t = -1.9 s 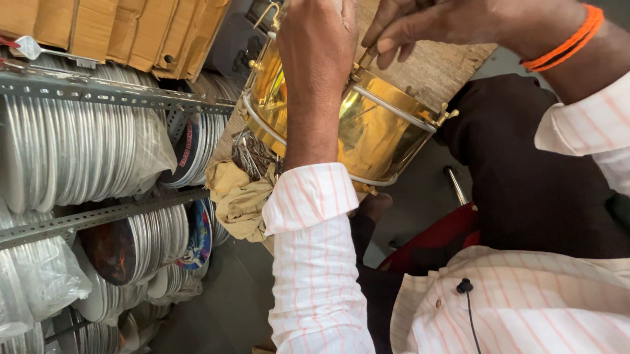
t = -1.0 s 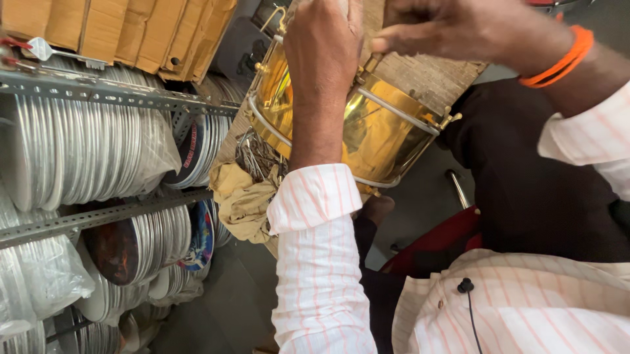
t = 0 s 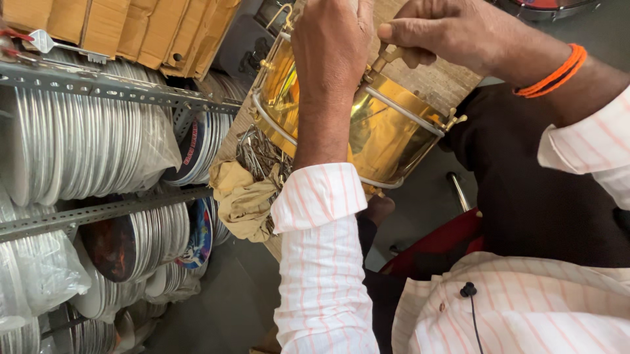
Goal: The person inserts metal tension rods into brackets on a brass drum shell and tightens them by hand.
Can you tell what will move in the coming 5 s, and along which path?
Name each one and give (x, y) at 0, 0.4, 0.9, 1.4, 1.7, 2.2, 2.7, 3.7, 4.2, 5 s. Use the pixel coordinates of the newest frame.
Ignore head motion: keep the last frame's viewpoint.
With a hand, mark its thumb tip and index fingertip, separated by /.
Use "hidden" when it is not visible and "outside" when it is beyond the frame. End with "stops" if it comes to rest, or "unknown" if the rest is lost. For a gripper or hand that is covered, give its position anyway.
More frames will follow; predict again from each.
left hand: outside/(351, 4) outside/(351, 5) outside/(349, 2) outside/(338, 7) outside/(344, 1) outside/(343, 6) outside/(341, 6) outside outside/(340, 3) outside
right hand: (391, 31)/(408, 61) (426, 32)/(402, 29) (384, 28)/(399, 53) (424, 37)/(399, 40) (432, 46)/(392, 53) (428, 47)/(376, 46) (388, 52)/(390, 61) (388, 76)/(377, 58) (398, 63)/(385, 39) (378, 36)/(395, 62)

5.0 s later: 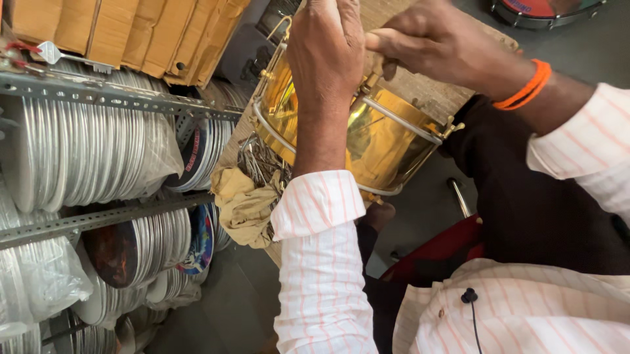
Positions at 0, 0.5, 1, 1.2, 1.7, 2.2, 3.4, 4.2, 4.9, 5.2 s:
brass drum shell with hoops: (361, 128) (360, 132) (359, 129) (359, 131) (359, 132) (362, 132) (339, 111) (322, 141) stops
brass tension rod with wing nut: (370, 81) (370, 84) (370, 81) (369, 84) (369, 84) (369, 85) (351, 110) stops
left hand: outside/(339, 1) outside/(338, 13) outside/(340, 7) outside/(339, 7) outside/(338, 11) outside/(335, 9) (322, 200)/(325, 193) (284, 175)/(304, 169) (301, 183)/(314, 174) (307, 180)/(323, 182)
right hand: (377, 44)/(394, 69) (371, 57)/(392, 76) (371, 54)/(392, 71) (392, 55)/(389, 58) (387, 54)/(375, 49) (370, 54)/(391, 79) (413, 112)/(427, 97) (370, 147)/(372, 146) (381, 124)/(394, 139) (377, 123)/(391, 136)

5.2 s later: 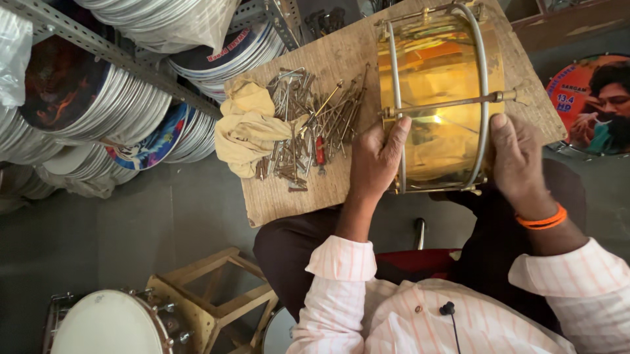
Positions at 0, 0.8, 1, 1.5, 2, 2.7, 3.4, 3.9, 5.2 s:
brass drum shell with hoops: (439, 98) (428, 99) (426, 98) (436, 101) (442, 95) stops
brass tension rod with wing nut: (448, 103) (418, 107) (417, 106) (453, 107) (442, 109) (444, 107) (444, 106) (444, 103) (451, 104)
left hand: (406, 122)/(402, 138) (404, 118)/(401, 128) (404, 120)/(399, 126) (405, 120)/(385, 107) stops
right hand: (502, 114)/(488, 137) (433, 104)/(437, 93) (434, 104)/(439, 93) (505, 88)/(514, 65) (531, 89)/(529, 97) (531, 76)/(519, 92) (527, 100)/(528, 101) (528, 65)/(530, 61) (537, 92)/(533, 81)

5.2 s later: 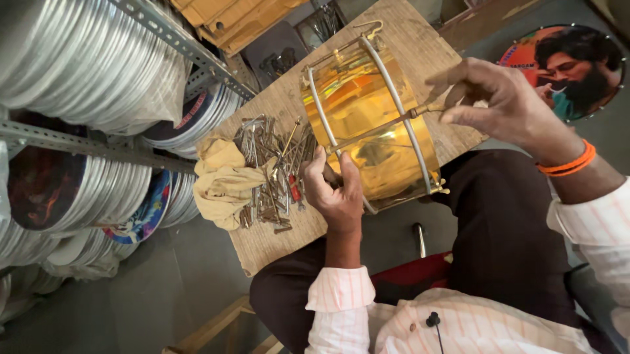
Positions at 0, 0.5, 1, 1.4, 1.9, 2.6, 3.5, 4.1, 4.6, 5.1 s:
brass drum shell with hoops: (370, 123) (370, 121) (370, 121) (367, 121) (366, 121) (369, 120) (368, 121) (378, 139) (387, 149) (369, 143)
brass tension rod with wing nut: (380, 128) (380, 125) (382, 123) (378, 126) (377, 124) (379, 123) (384, 111) stops
left hand: (343, 153)/(322, 148) (344, 153)/(322, 150) (345, 152)/(323, 149) (344, 152)/(322, 149) (344, 152)/(320, 149) (345, 153)/(319, 144) (340, 148)/(316, 135) (429, 44)/(417, 42) unknown
right hand: (439, 108)/(438, 96) (437, 106)/(443, 92) (442, 114)/(438, 87) (431, 95)/(446, 101) (435, 104)/(443, 87) (438, 116)/(435, 81) (427, 127)/(428, 121) (403, 148)/(421, 140) (402, 150)/(440, 145) (438, 138)/(438, 136)

